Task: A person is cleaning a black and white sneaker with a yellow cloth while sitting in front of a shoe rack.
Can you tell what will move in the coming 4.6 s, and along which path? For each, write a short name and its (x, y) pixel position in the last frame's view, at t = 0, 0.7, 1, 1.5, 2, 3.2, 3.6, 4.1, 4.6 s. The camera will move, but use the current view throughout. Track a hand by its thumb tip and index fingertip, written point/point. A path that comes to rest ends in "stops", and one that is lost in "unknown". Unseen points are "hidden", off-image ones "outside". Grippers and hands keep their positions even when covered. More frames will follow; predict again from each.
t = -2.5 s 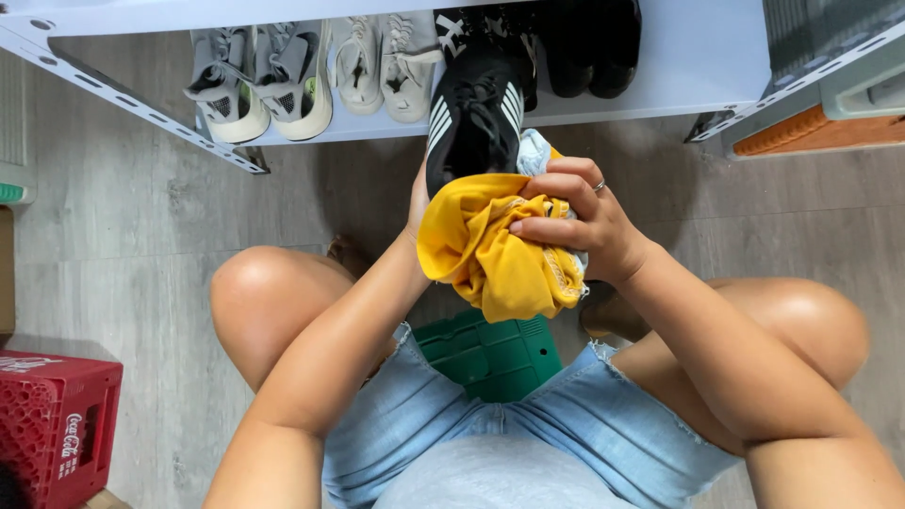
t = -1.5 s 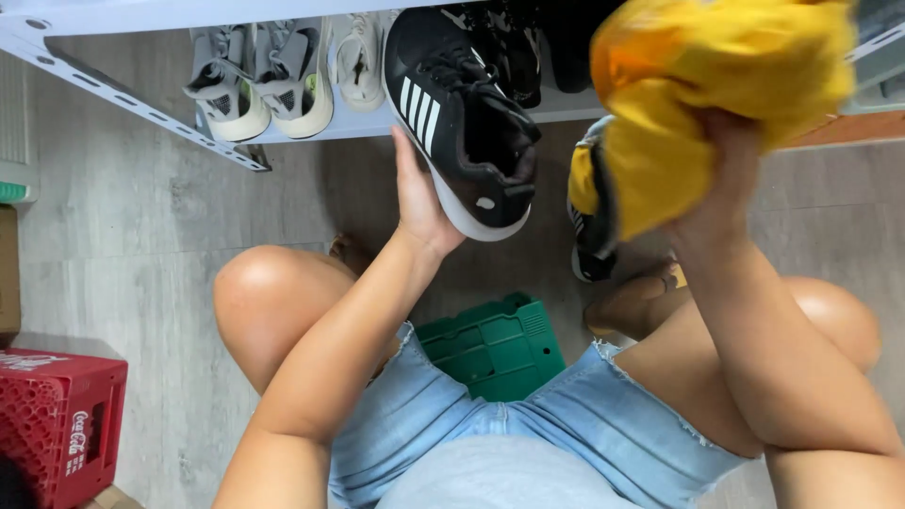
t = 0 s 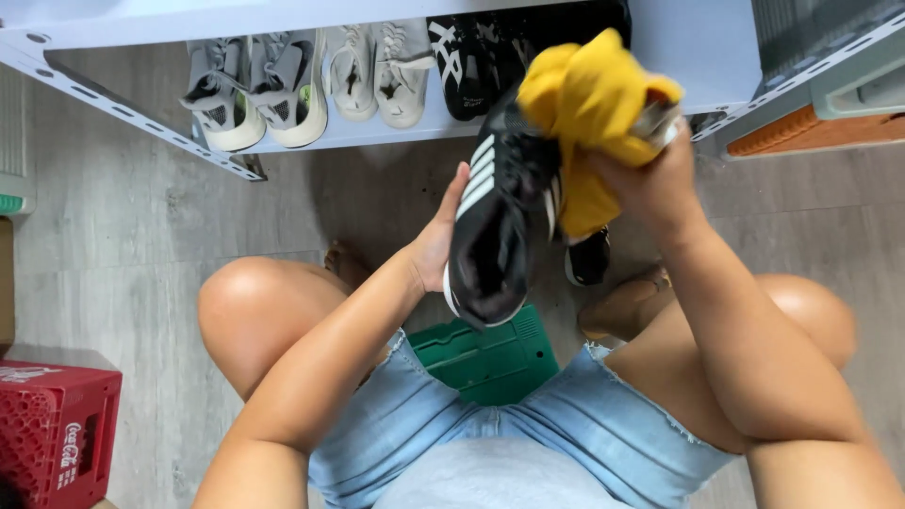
black sneaker with white stripes: (502, 205) (494, 167) (529, 196) (478, 182) (434, 110) (503, 198) (487, 154) (471, 140) (460, 137)
yellow cloth: (594, 113) (568, 141) (605, 99) (494, 154) (460, 205) (526, 132) (521, 226) (502, 215) (553, 212)
left hand: (464, 165)/(534, 209) (454, 124)/(525, 157) (500, 168)/(512, 161) (458, 151)/(447, 128) (407, 133)/(401, 122) (491, 142)/(494, 128) (459, 133)/(460, 148) (441, 125)/(438, 138) (404, 114)/(462, 118)
right hand: (589, 150)/(620, 97) (571, 181)/(572, 142) (586, 119)/(630, 62) (499, 198)/(500, 134) (473, 249)/(460, 198) (528, 171)/(537, 119) (540, 248)/(528, 194) (519, 250)/(502, 205) (547, 166)/(543, 172)

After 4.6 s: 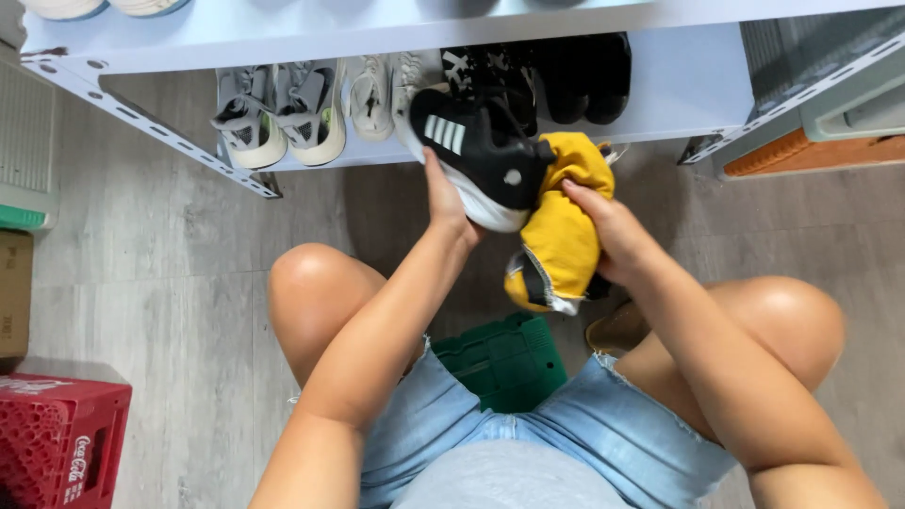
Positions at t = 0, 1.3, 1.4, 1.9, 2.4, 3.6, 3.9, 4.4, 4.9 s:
black sneaker with white stripes: (474, 153) (548, 221) (546, 225) (507, 186) (552, 215) (468, 148) (522, 195) (510, 172) (552, 233)
yellow cloth: (563, 223) (678, 118) (659, 124) (541, 182) (644, 124) (567, 210) (598, 197) (579, 208) (630, 118)
left hand: (424, 132)/(475, 136) (550, 172)/(554, 214) (549, 184)/(536, 194) (506, 148)/(487, 139) (551, 193)/(531, 166) (414, 140)/(456, 130) (496, 141)/(546, 156) (483, 129)/(525, 145) (558, 187)/(560, 224)
right hand: (557, 180)/(552, 186) (673, 115)/(679, 119) (644, 134)/(669, 113) (540, 227)/(549, 178) (636, 132)/(675, 107) (583, 228)/(586, 174) (594, 176)/(590, 172) (554, 200)/(557, 171) (629, 142)/(663, 115)

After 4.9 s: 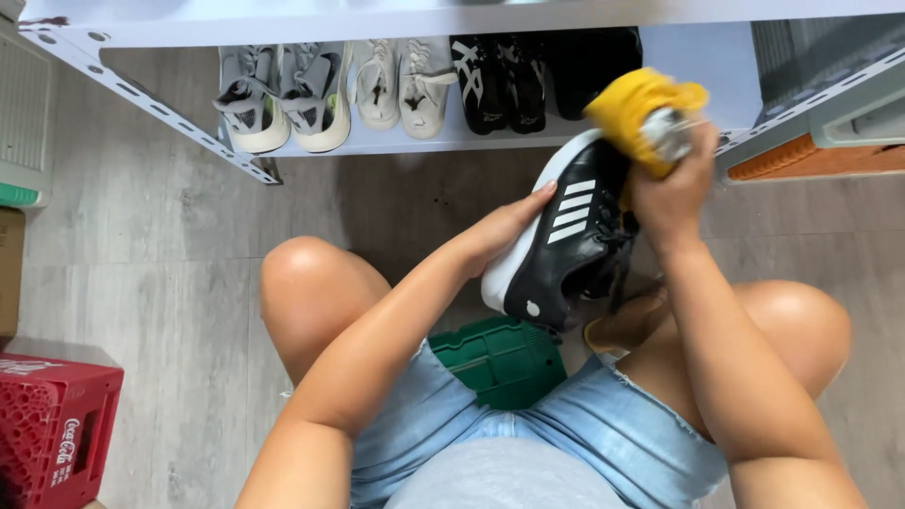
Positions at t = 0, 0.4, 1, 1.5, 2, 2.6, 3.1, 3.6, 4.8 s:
black sneaker with white stripes: (563, 229) (493, 144) (541, 175) (482, 145) (555, 243) (530, 226) (543, 190) (564, 219) (544, 182)
yellow cloth: (645, 116) (512, 250) (583, 155) (540, 317) (622, 150) (570, 157) (625, 118) (662, 107) (649, 133)
left hand: (573, 182)/(570, 221) (478, 112)/(456, 133) (513, 156)/(519, 142) (436, 129)/(453, 139) (555, 195)/(552, 175) (548, 185)/(522, 159) (558, 215)/(519, 157) (562, 228)/(553, 183) (511, 157)/(561, 179)
right hand: (642, 141)/(679, 115) (537, 284)/(502, 257) (570, 193)/(592, 156) (545, 313)/(521, 291) (636, 151)/(678, 112) (549, 201)/(597, 132) (578, 179)/(647, 122) (647, 133)/(681, 106) (621, 141)/(628, 128)

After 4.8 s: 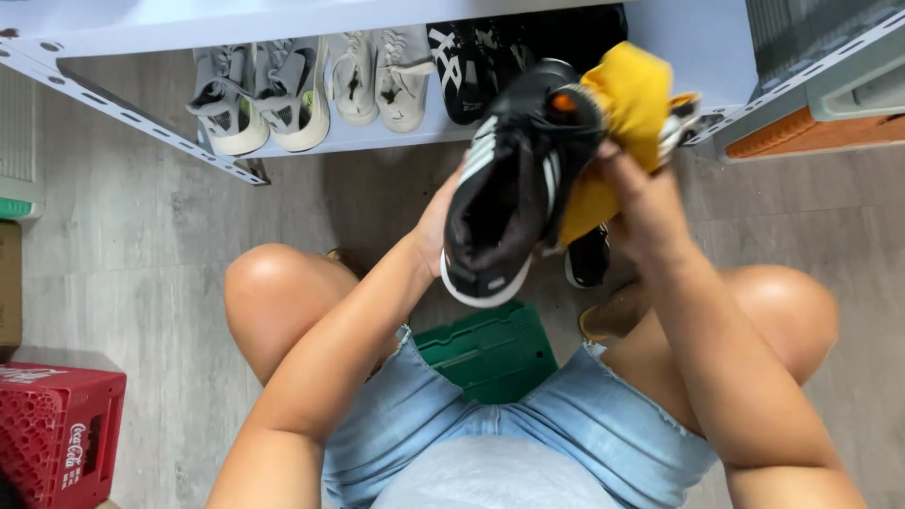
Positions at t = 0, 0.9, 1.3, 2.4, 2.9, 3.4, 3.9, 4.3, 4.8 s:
black sneaker with white stripes: (516, 177) (492, 171) (533, 185) (457, 142) (532, 182) (469, 144) (464, 138) (530, 192) (501, 176)
yellow cloth: (625, 120) (556, 207) (679, 115) (564, 167) (586, 151) (525, 188) (504, 253) (591, 141) (538, 170)
left hand: (480, 152)/(535, 172) (440, 157)/(491, 168) (436, 150)/(489, 152) (430, 132)/(458, 125) (540, 215)/(504, 158) (488, 143)/(443, 137) (460, 125)/(425, 137) (532, 216)/(500, 170) (491, 178)/(476, 152)
right hand: (594, 130)/(604, 115) (539, 249)/(560, 210) (645, 135)/(740, 65) (531, 203)/(580, 130) (575, 168)/(599, 112) (520, 236)/(505, 189) (521, 290)/(491, 257) (571, 157)/(588, 114) (527, 217)/(514, 178)

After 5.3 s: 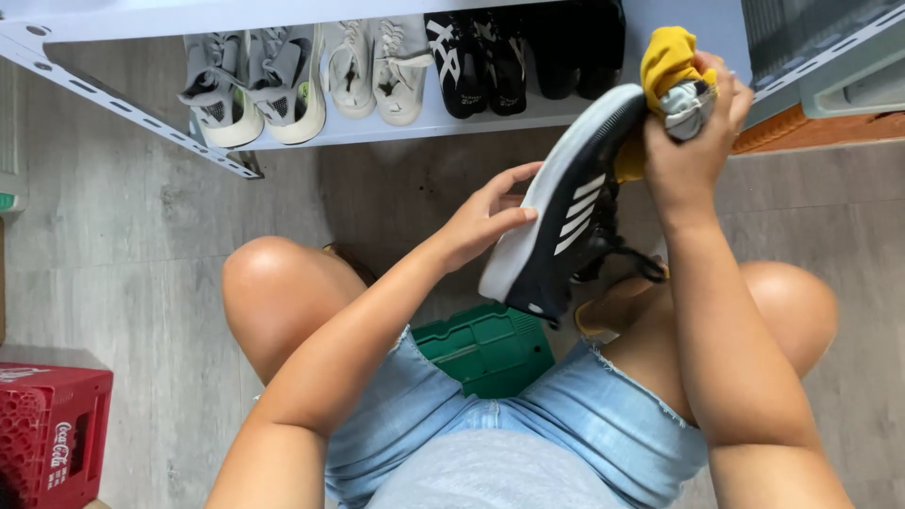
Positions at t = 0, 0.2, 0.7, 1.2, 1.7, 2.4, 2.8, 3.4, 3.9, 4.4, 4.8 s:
black sneaker with white stripes: (563, 205) (551, 197) (542, 216) (532, 190) (494, 170) (443, 136) (455, 130) (510, 162) (504, 154) (531, 168) (536, 180)
yellow cloth: (673, 85) (614, 103) (647, 79) (643, 92) (574, 157) (550, 183) (577, 173) (573, 156) (568, 184) (516, 175) (465, 166)
left hand: (535, 212)/(544, 167) (513, 180)/(551, 188) (509, 163)/(563, 200) (508, 145)/(563, 166) (482, 129)/(530, 140) (387, 123)/(444, 107) (392, 108)/(462, 97) (463, 115)/(529, 130) (456, 107)/(528, 117) (479, 124)/(539, 149) (498, 127)/(542, 149)
right hand: (661, 114)/(695, 60) (610, 140)/(629, 84) (623, 111)/(662, 63) (629, 135)/(707, 80) (565, 182)/(572, 134) (546, 209)/(540, 164) (596, 169)/(598, 125) (578, 144)/(571, 129) (562, 147)/(570, 128) (558, 173)/(556, 157) (550, 173)/(551, 128)

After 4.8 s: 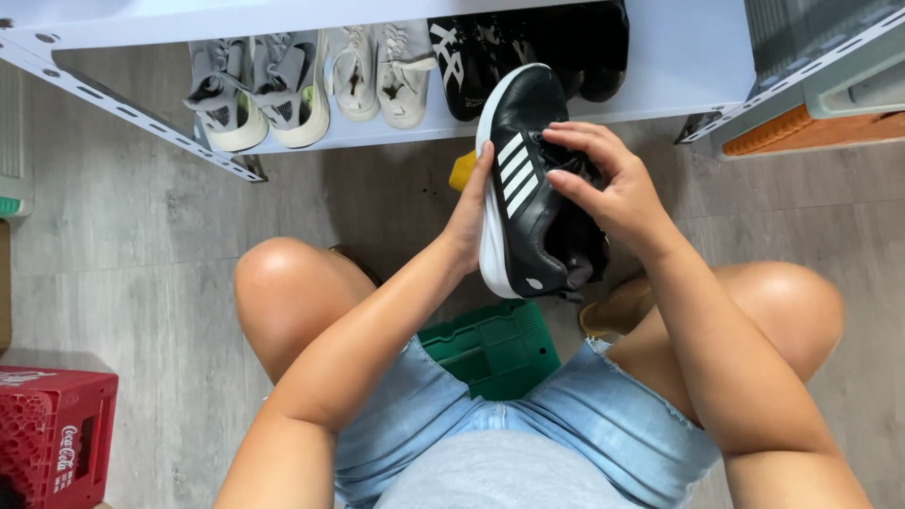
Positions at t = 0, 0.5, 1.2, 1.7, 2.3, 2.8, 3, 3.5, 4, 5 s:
black sneaker with white stripes: (534, 184) (492, 157) (488, 159) (488, 149) (485, 144) (487, 144) (499, 139) (496, 137) (504, 150) (495, 137)
yellow cloth: (464, 171) (421, 167) (416, 169) (414, 156) (411, 156) (409, 150) (413, 144) (407, 138) (417, 140) (414, 140)
left hand: (496, 132)/(540, 153) (446, 120)/(478, 132) (451, 125)/(475, 136) (456, 132)/(471, 129) (439, 124)/(467, 119) (456, 129)/(470, 124) (471, 139)/(463, 130) (473, 143)/(464, 131) (491, 161)/(473, 142) (469, 128)/(475, 110)
right hand: (549, 178)/(549, 133) (573, 145)/(573, 130) (538, 201)/(528, 186) (530, 203)/(518, 186) (557, 165)/(551, 157) (549, 177)/(534, 158) (546, 182)/(535, 165) (561, 174)/(543, 162) (554, 185)/(531, 178) (559, 175)/(532, 168)

